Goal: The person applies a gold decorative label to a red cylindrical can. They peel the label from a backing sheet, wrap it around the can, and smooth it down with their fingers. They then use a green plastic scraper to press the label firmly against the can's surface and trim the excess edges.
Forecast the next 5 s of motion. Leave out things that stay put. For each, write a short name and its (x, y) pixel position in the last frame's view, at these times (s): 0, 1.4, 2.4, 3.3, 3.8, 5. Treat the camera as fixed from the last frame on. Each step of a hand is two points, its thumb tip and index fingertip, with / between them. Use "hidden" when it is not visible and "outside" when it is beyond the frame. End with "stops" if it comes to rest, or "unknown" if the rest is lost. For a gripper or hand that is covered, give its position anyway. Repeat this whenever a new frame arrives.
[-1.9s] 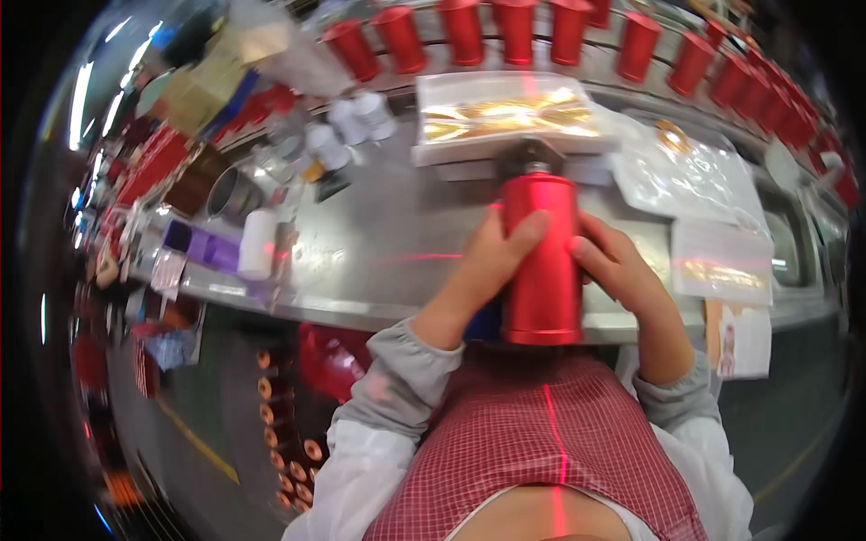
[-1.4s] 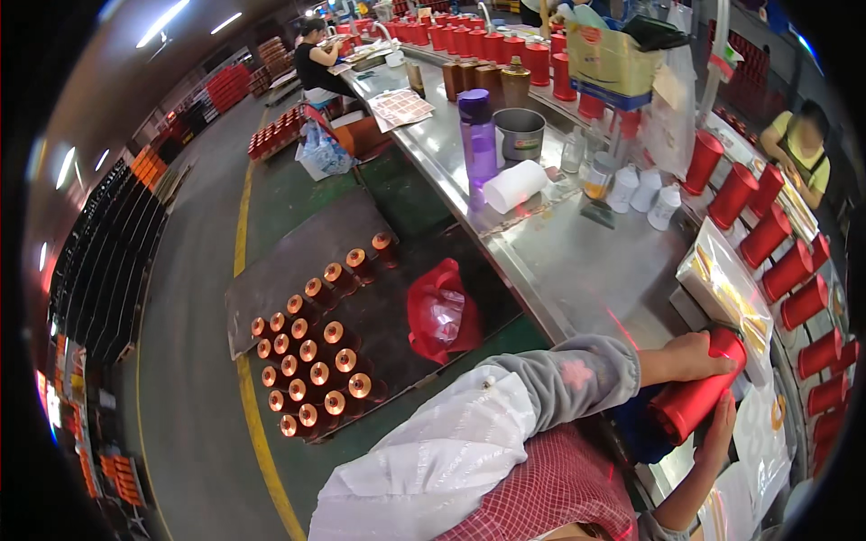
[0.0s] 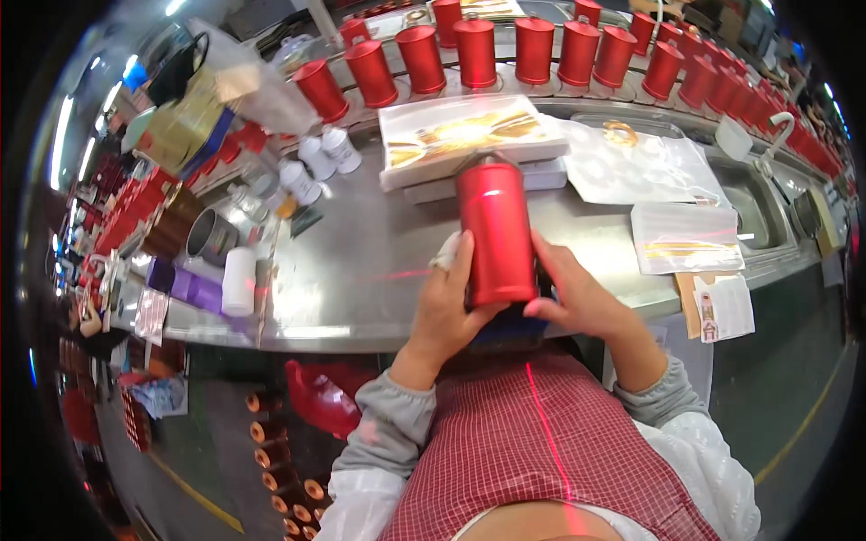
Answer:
gold character logo decal: (706, 308) (706, 308) (706, 314) (683, 327) (687, 303) (636, 134)
left hand: (508, 305)/(467, 232) (473, 296)/(430, 235) (473, 299)/(424, 238) (665, 300)/(675, 329) (668, 300)/(673, 302) (596, 326)/(612, 283)
right hand: (523, 317)/(535, 229) (742, 271)/(736, 258) (709, 351)/(707, 330) (685, 334)/(690, 326) (691, 293)/(690, 287) (640, 132)/(643, 132)

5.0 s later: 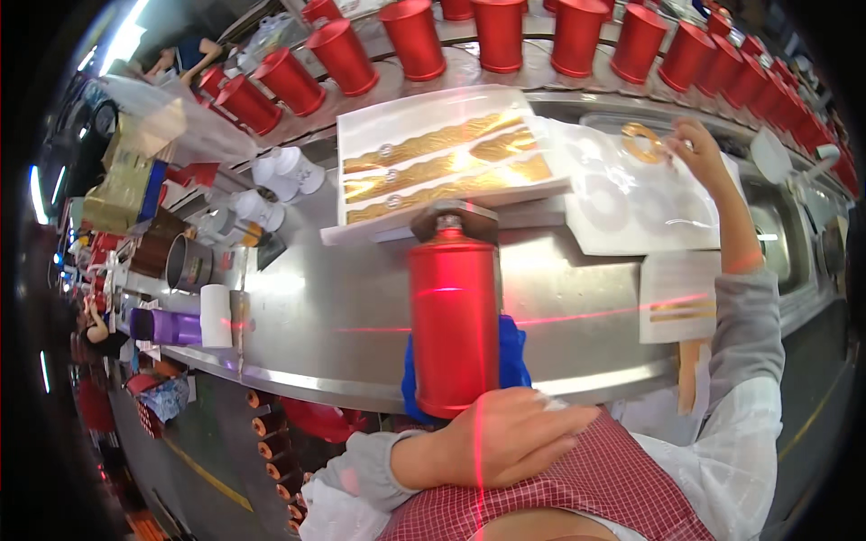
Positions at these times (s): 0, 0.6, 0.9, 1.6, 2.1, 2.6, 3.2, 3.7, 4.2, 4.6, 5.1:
red cylindrical can: (455, 322) (457, 327) (450, 331) (456, 324) (451, 324) (452, 325) (455, 325) (452, 325) (453, 326) (441, 354) (441, 363)
gold character logo decal: (666, 149) (639, 156) (512, 299) (478, 305) (476, 310) (475, 310) (479, 309) (467, 301) (470, 302) (461, 347) (461, 353)
left hand: (557, 445)/(588, 405) (471, 390)/(415, 323) (446, 415)/(411, 305) (447, 300)/(423, 240) (439, 295)/(427, 239) (437, 302)/(422, 240) (426, 303)/(416, 245) (444, 313)/(413, 242) (429, 305)/(414, 243) (420, 355)/(391, 268) (439, 378)/(381, 272)
right hand: (670, 142)/(674, 143) (657, 149)/(667, 144) (520, 271)/(530, 255) (470, 279)/(486, 230) (473, 286)/(486, 235) (471, 294)/(489, 230) (485, 305)/(512, 228) (470, 324)/(506, 226) (474, 317)/(509, 223) (468, 377)/(501, 254) (465, 385)/(495, 264)

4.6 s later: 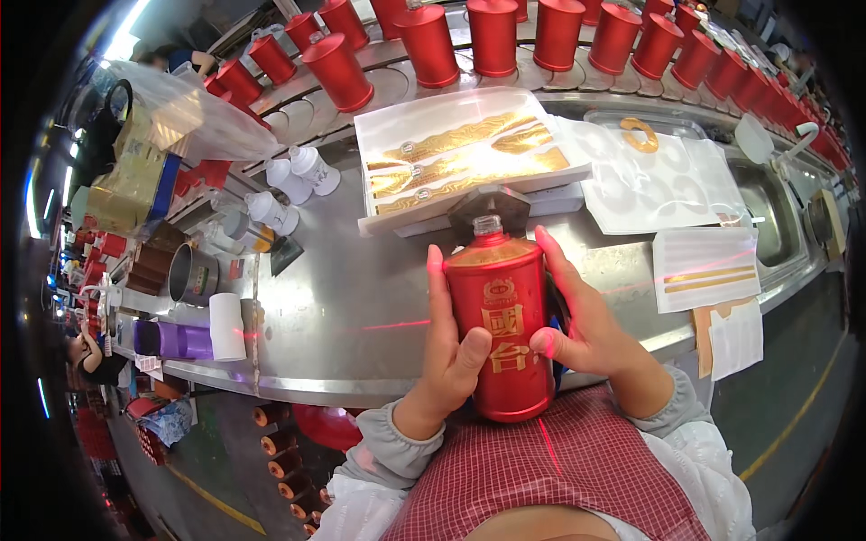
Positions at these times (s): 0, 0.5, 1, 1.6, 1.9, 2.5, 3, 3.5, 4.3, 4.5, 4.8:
red cylindrical can: (502, 325) (502, 329) (503, 329) (504, 296) stops
gold character logo decal: (503, 327) (506, 336) (508, 332) (504, 275) (499, 277) (499, 276) (499, 274) (499, 274) (500, 272) (507, 284) (498, 279)
green plastic scraper: hidden hidden hidden hidden hidden hidden hidden hidden (558, 208) (589, 263) (587, 213)
left hand: (481, 329)/(433, 252) (502, 349)/(427, 255) (486, 354)/(429, 250) (461, 262)/(445, 225) (482, 296)/(449, 239) (486, 294)/(447, 237) (488, 295)/(447, 236) (492, 297)/(451, 236) (516, 393)/(515, 306) (516, 323)/(527, 254) (462, 315)/(440, 249)
right hand: (526, 346)/(541, 230) (521, 357)/(539, 238) (530, 363)/(548, 233) (528, 278)/(539, 202) (525, 312)/(541, 222) (524, 310)/(540, 221) (524, 310)/(540, 219) (527, 303)/(539, 217) (557, 214)/(560, 183) (583, 270)/(585, 243) (511, 210)/(502, 191)

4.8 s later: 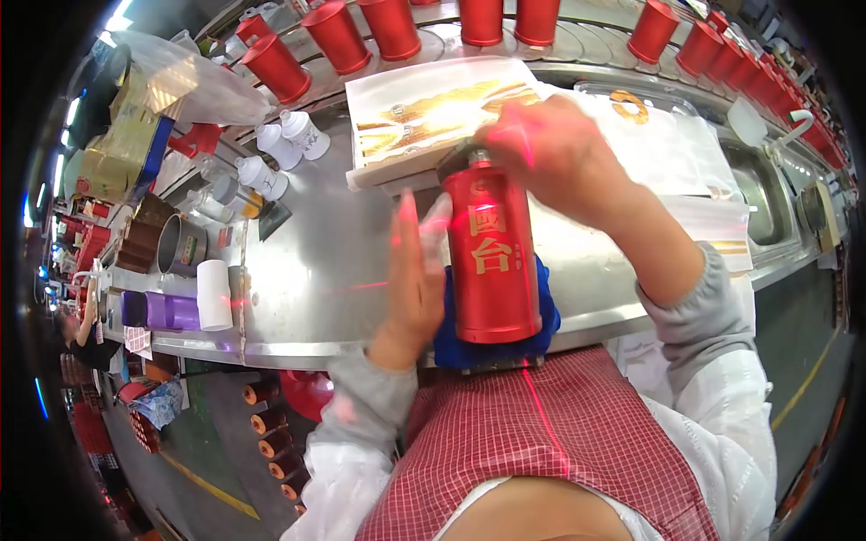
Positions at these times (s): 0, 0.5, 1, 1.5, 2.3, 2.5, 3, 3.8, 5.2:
gold character logo decal: (487, 230) (504, 224) (497, 232) (492, 225) stops
gold wavy band label: (437, 103) (437, 103) (437, 103) (386, 74) (549, 290) (549, 289) (551, 286) (550, 288) (559, 289)
green plastic scraper: (577, 167) (568, 94) hidden hidden (660, 306) (656, 306) (653, 307) hidden (673, 311)
left hand: (450, 265)/(428, 202) (486, 319)/(494, 246) (477, 275)/(480, 209) (372, 124)/(373, 95) (456, 286)/(451, 295) (454, 292)/(451, 303) (460, 292)/(454, 301) (459, 291)/(452, 302) (503, 329)/(463, 278)
right hand: (501, 160)/(492, 141) (559, 97)/(545, 73) (524, 73)/(545, 73) outside (652, 268)/(648, 274) (649, 265)/(647, 272) (643, 270)/(644, 278) (637, 273)/(641, 282) (666, 274)/(657, 270)

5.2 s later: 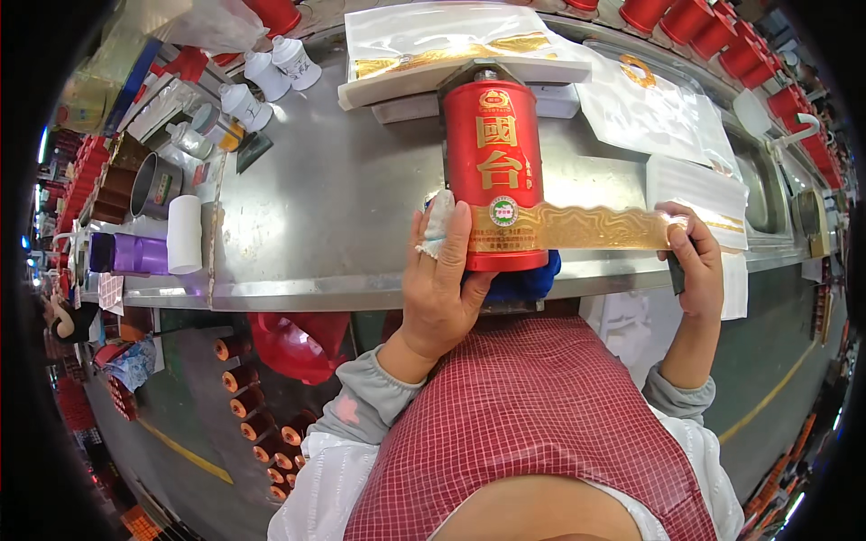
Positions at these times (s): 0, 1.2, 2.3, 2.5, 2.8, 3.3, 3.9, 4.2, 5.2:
gold character logo decal: (498, 141) (496, 141) (499, 140) (474, 144) (475, 144) (471, 149) hidden hidden hidden
gold wavy band label: (562, 227) (560, 226) (552, 223) (546, 227) (548, 224) (548, 220) (520, 221) stops
green plastic scraper: (675, 269) (668, 252) (650, 253) (645, 255) (644, 258) (637, 256) hidden hidden hidden
left hand: (499, 265)/(459, 203) (470, 266)/(425, 194) (495, 267)/(481, 206) (490, 263)/(445, 203) (494, 267)/(488, 206) (502, 264)/(497, 201) (485, 263)/(441, 201) (495, 266)/(454, 206) (493, 267)/(505, 213)
right hand: (670, 230)/(661, 226) (662, 213)/(660, 223) (642, 210)/(636, 215) (635, 211)/(634, 225) (634, 215)/(635, 231) (622, 213)/(620, 228) (592, 215)/(593, 228) (586, 214)/(589, 226) (544, 223)/(538, 219)

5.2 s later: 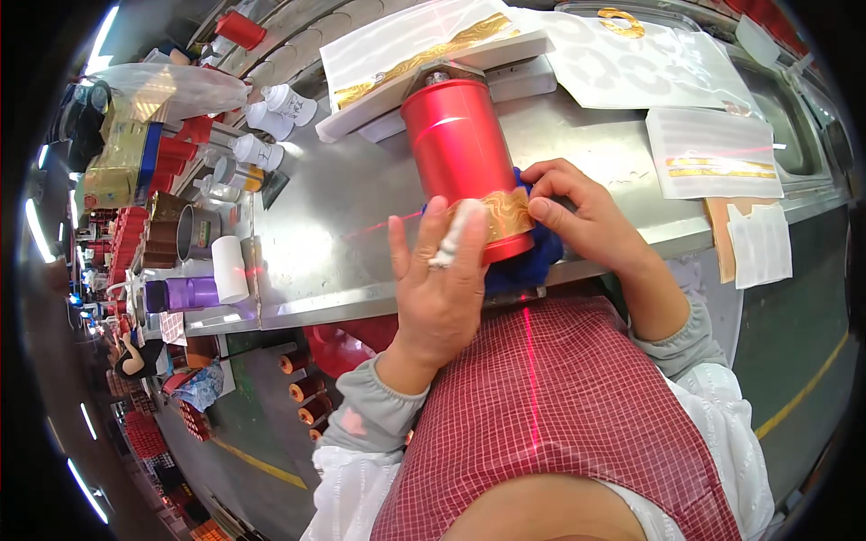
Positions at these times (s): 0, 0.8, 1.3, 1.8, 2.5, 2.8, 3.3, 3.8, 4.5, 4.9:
gold wavy band label: (501, 215) (476, 224) (463, 221) (494, 220) (472, 223) stops
left hand: (484, 260)/(474, 209) (442, 241)/(418, 177) (463, 221)/(430, 154) (461, 221)/(468, 201) (465, 262)/(441, 207) (481, 269)/(453, 211) (493, 264)/(447, 199) (495, 263)/(443, 195) (496, 261)/(452, 198) (497, 262)/(443, 196)
right hand: (531, 208)/(530, 204) (541, 232)/(532, 180) (524, 212)/(504, 186) (558, 212)/(529, 175) (502, 216)/(508, 212) (494, 220)/(502, 211) (480, 248)/(504, 222) (478, 242)/(509, 221) (500, 236)/(513, 224) (490, 221)/(514, 216)

